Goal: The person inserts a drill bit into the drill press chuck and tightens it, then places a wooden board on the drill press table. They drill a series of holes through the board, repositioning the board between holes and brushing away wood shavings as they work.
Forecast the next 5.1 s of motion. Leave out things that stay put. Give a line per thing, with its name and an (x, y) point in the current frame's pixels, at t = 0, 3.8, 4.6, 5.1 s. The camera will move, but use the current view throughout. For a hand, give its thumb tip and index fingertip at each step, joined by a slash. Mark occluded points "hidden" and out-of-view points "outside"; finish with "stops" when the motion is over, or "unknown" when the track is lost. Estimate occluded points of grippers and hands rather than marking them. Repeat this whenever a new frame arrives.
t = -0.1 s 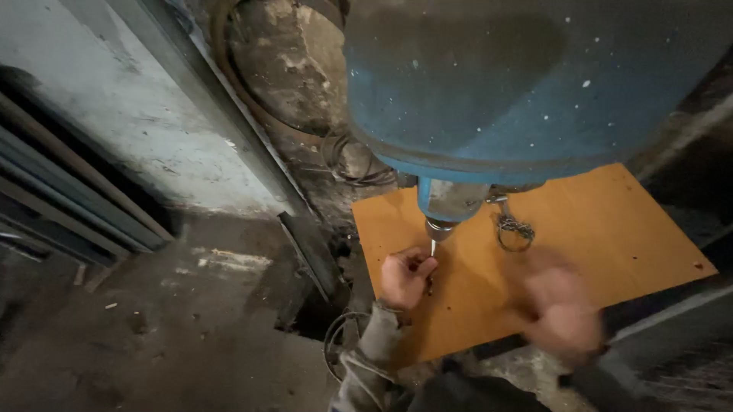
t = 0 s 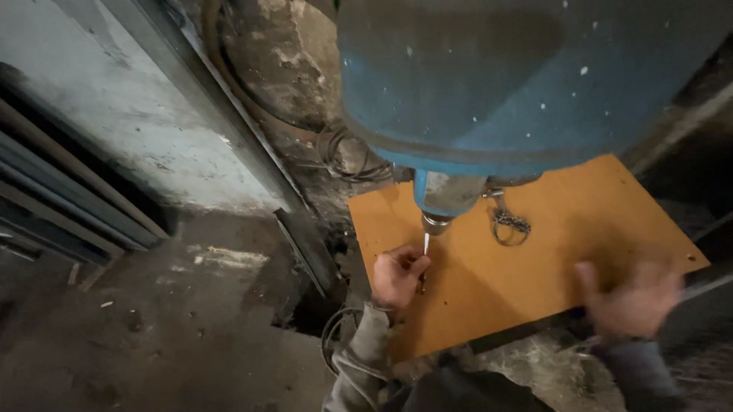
orange wooden board: (521, 254) (594, 274) (597, 302) (600, 307)
steel drill bit: (426, 246) (425, 228) stops
left hand: (426, 260)/(428, 262) (431, 226)/(433, 229) (436, 227)/(431, 226) (436, 232)/(429, 225)
right hand: (557, 277)/(590, 250) outside outside/(727, 313) outside/(725, 317)

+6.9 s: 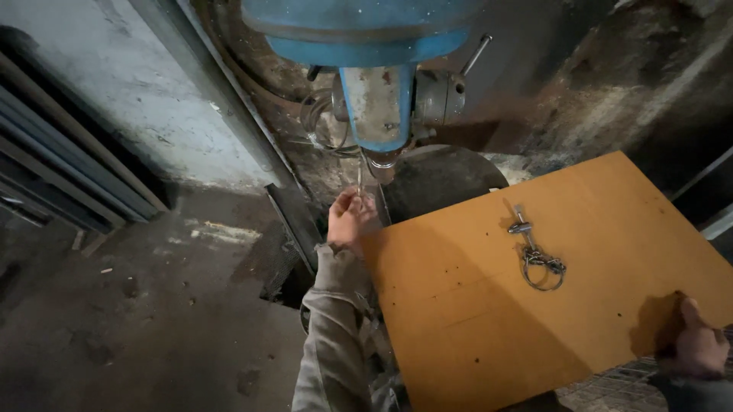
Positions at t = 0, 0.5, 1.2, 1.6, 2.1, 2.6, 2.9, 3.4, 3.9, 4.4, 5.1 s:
orange wooden board: (550, 284) (545, 279) (550, 275) (550, 272) (548, 273) (547, 270) (547, 268) (546, 265) stops
steel drill bit: (360, 183) (342, 161) hidden hidden hidden hidden hidden (359, 185) (372, 183) (375, 185) (357, 168)
left hand: (357, 196)/(359, 191) (373, 179)/(360, 167) (401, 169)/(367, 157) (407, 162)/(367, 151) (406, 164)/(361, 152) (397, 166)/(358, 147) (404, 164)/(361, 148) (351, 194)/(348, 191) (368, 195)/(373, 189) (373, 194)/(378, 190) (383, 177)/(362, 171)
right hand: (687, 303)/(698, 293) (683, 295)/(684, 283) (680, 291)/(669, 275) (679, 288)/(668, 270) (684, 288)/(678, 272) (676, 285)/(664, 273) (674, 281)/(661, 270) (668, 281)/(662, 272) (667, 274)/(654, 275) (666, 279)/(673, 276) (653, 282)/(664, 263)

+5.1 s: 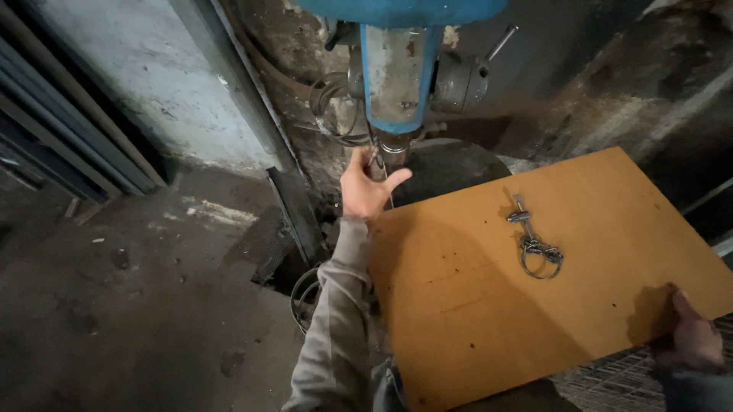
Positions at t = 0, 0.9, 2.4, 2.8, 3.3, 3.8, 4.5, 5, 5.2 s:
steel drill bit: (373, 158) hidden hidden (303, 152) (348, 163) (389, 172) hidden hidden hidden
left hand: (400, 169)/(379, 161) (388, 159)/(364, 150) (361, 147)/(318, 127) (347, 147)/(308, 130) (383, 158)/(329, 120) (383, 173)/(387, 172) (391, 178)/(383, 152) (387, 180)/(379, 132) (390, 178)/(381, 131)
right hand: (665, 298)/(677, 280) (680, 298)/(679, 285) (673, 292)/(670, 283) (676, 289)/(659, 281) (691, 282)/(686, 272) (674, 293)/(672, 302) (673, 292)/(665, 289) (671, 296)/(665, 282) (676, 298)/(668, 285)

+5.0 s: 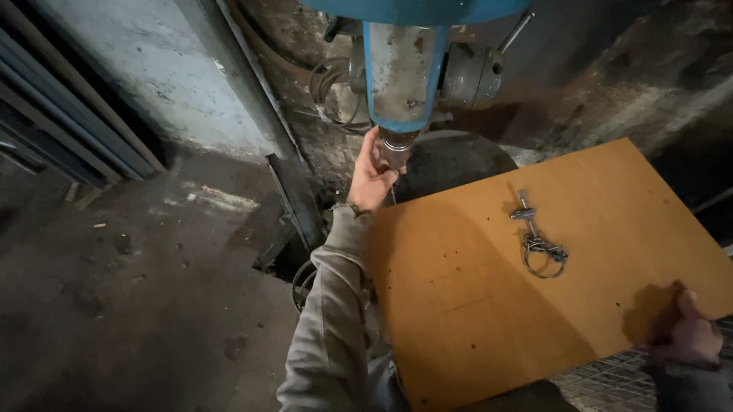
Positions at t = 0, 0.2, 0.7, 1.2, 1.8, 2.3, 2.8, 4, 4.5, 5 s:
orange wooden board: (553, 270) (551, 265) (533, 247) (519, 223) (498, 209) stops
metal drill chuck: (395, 152) (397, 154) (396, 154) (396, 152) (389, 152) (382, 147) stops
right hand: (681, 294)/(675, 278) (686, 296)/(678, 281) (663, 284)/(666, 272) (640, 265)/(659, 253) (397, 179)/(430, 142) (380, 163)/(399, 125) (376, 167)/(394, 126) (378, 169)/(395, 119) (378, 171)/(390, 114) (384, 167)/(387, 116)

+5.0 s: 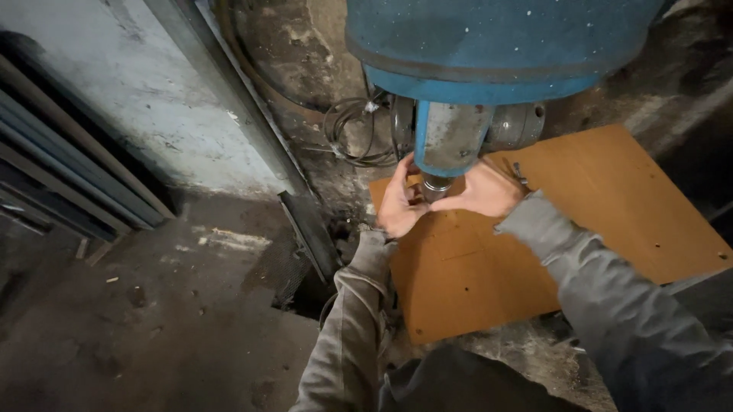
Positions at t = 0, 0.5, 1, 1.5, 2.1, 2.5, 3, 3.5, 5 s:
left hand: (431, 207)/(418, 152) (430, 206)/(418, 152) (432, 208)/(418, 153) (433, 206)/(419, 153) (434, 208)/(419, 153) (437, 211)/(423, 159) (450, 205)/(427, 162) (448, 257)/(429, 231) (518, 356)/(510, 337)
right hand: (438, 212)/(432, 160) (447, 207)/(442, 163) (443, 213)/(438, 164) (439, 214)/(437, 169) (444, 212)/(433, 165) (445, 216)/(437, 162) (444, 210)/(439, 171) (563, 213)/(571, 177) (543, 384)/(510, 310)

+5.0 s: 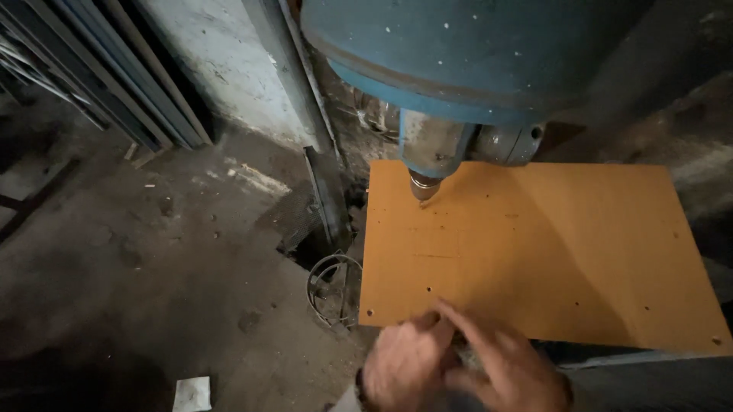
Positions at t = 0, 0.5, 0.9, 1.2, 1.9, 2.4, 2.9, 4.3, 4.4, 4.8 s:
metal chuck key with wire loop: hidden (389, 223) (378, 175) (379, 176) (385, 168) (400, 182) (393, 172) (383, 164) (382, 163) (385, 158)
left hand: (448, 354)/(447, 336) (388, 239)/(394, 222) (388, 182)/(394, 179) (398, 186)/(403, 184) (420, 156)/(446, 169) (430, 161)/(452, 177) (425, 166)/(445, 163) (405, 205)/(417, 212) (406, 208)/(421, 213) (406, 207)/(422, 204)
right hand: (453, 384)/(449, 310) (410, 250)/(421, 249) (391, 203)/(403, 207) (395, 201)/(405, 202) (391, 193)/(399, 198) (400, 205)/(399, 214) (387, 185)/(429, 173) (372, 163)/(431, 158) (372, 160)/(429, 154) (379, 151)/(409, 160)

